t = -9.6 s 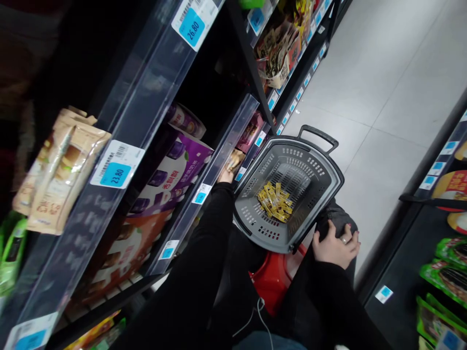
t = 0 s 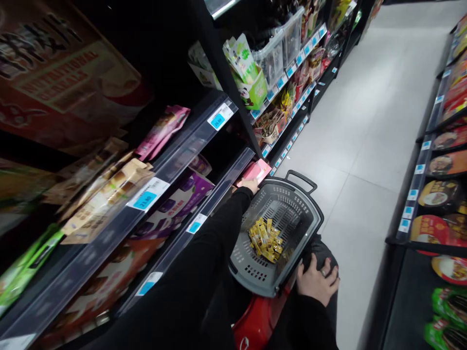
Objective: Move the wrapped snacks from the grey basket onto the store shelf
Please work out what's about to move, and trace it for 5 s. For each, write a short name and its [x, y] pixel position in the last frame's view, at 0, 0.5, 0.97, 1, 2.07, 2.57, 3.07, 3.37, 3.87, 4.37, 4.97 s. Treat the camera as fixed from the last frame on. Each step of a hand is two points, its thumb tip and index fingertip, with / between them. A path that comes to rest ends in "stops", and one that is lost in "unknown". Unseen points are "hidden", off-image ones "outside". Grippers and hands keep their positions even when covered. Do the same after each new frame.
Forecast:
pink cardboard display box: [256, 173] [250, 168] [247, 171] [247, 171] [229, 212] stops
long green snack packet: hidden hidden hidden hidden outside outside outside outside [229, 325] [238, 319] [242, 315]
left hand: [262, 188]/[259, 179] [257, 173]/[253, 175] unknown

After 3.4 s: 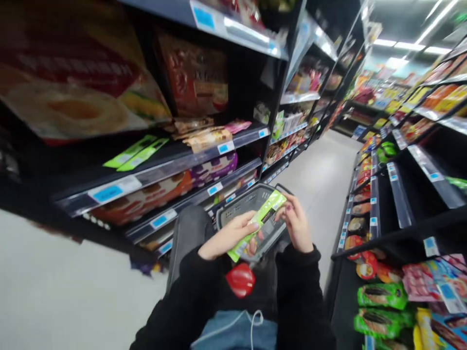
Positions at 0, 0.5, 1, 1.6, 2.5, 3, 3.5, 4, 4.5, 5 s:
long green snack packet: [257, 224] [249, 227] [250, 233] [252, 232] [256, 234] [256, 232] [256, 238] [256, 239] [253, 242] [253, 240]
left hand: [263, 225]/[263, 223] [242, 234]/[242, 225] [245, 234]/[245, 230] [245, 234]/[245, 233] [241, 239]/[243, 232] [244, 236]/[246, 229] [248, 245]/[250, 241] [248, 253]/[247, 253] [248, 247]/[246, 249] [246, 249]/[245, 247]
right hand: [282, 206]/[279, 196] [268, 227]/[269, 223] [264, 237]/[265, 234] [261, 234]/[269, 233] [266, 233]/[268, 231] [271, 232]/[272, 231] [269, 231]/[270, 231] [268, 233]/[269, 232] [270, 233]/[267, 229] [263, 234]/[265, 230]

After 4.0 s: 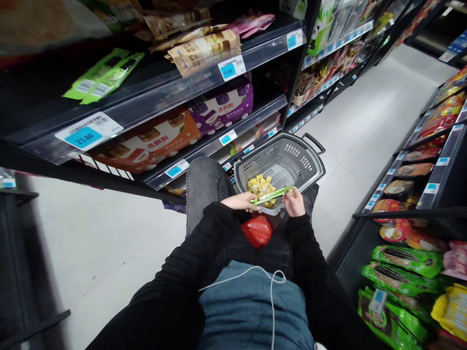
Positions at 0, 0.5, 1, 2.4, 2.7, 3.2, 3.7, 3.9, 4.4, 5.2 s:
long green snack packet: [271, 196] [267, 199] [267, 196] [280, 200] [282, 200] [280, 191] [277, 194] [278, 192] [278, 196] [278, 186]
left hand: [262, 210]/[261, 209] [262, 204]/[260, 204] [260, 205]/[259, 202] [273, 213]/[266, 215] [274, 202]/[272, 215] [271, 199]/[270, 193] [269, 198]/[268, 193] [271, 199]/[269, 194] [268, 203]/[271, 195] [269, 201]/[269, 200]
right hand: [286, 191]/[287, 190] [289, 192]/[285, 186] [280, 191]/[282, 187] [293, 187]/[293, 188] [295, 187]/[298, 186] [294, 190]/[296, 184] [288, 188]/[292, 185] [273, 192]/[279, 187] [301, 184]/[294, 187] [275, 192]/[277, 189]

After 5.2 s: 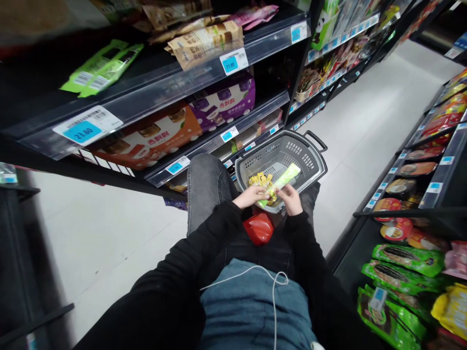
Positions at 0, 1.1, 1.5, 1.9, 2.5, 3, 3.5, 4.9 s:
long green snack packet: [279, 184] [259, 193] hidden hidden hidden hidden hidden hidden
long green snack packet: [111, 70] [109, 48] [242, 142] [273, 186] [279, 190] [277, 189] [286, 186] [258, 184]
left hand: [271, 198]/[270, 198] [123, 66]/[108, 66] [252, 157]/[244, 152] [279, 189]/[276, 187] [281, 188]/[281, 194] [280, 193]/[277, 197] [279, 191]/[281, 191] [248, 169]/[248, 165]
right hand: [277, 190]/[278, 187] [279, 189]/[278, 190] [276, 178]/[273, 179] [277, 183]/[277, 179] [293, 178]/[290, 185] [289, 179]/[291, 180] [304, 177]/[303, 180] [267, 194]/[262, 189]

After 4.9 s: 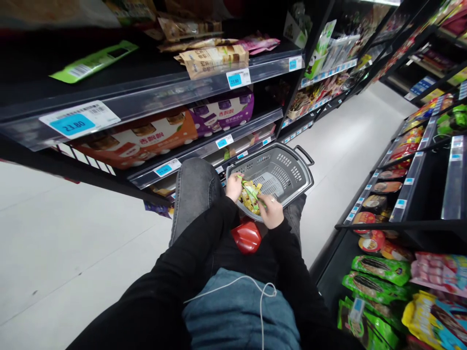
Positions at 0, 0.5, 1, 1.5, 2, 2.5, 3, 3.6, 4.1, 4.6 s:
long green snack packet: [251, 193] [258, 187] [273, 192] [274, 193] [274, 190] [275, 194] [271, 197] stops
left hand: [242, 177]/[242, 173] [244, 177]/[245, 171] [253, 193]/[260, 186] [257, 196]/[263, 187] [259, 189]/[263, 183] [260, 199]/[266, 192] [263, 199]/[265, 196] [267, 197]/[267, 199] [271, 202]/[269, 195] [267, 202]/[268, 198]
right hand: [260, 203]/[256, 197] [272, 198]/[270, 196] [290, 196]/[292, 195] [291, 195]/[294, 196] [289, 194]/[292, 196] [290, 195]/[292, 198] [283, 197]/[287, 197] [280, 197]/[286, 196] [276, 198]/[280, 197] [275, 199]/[279, 197]

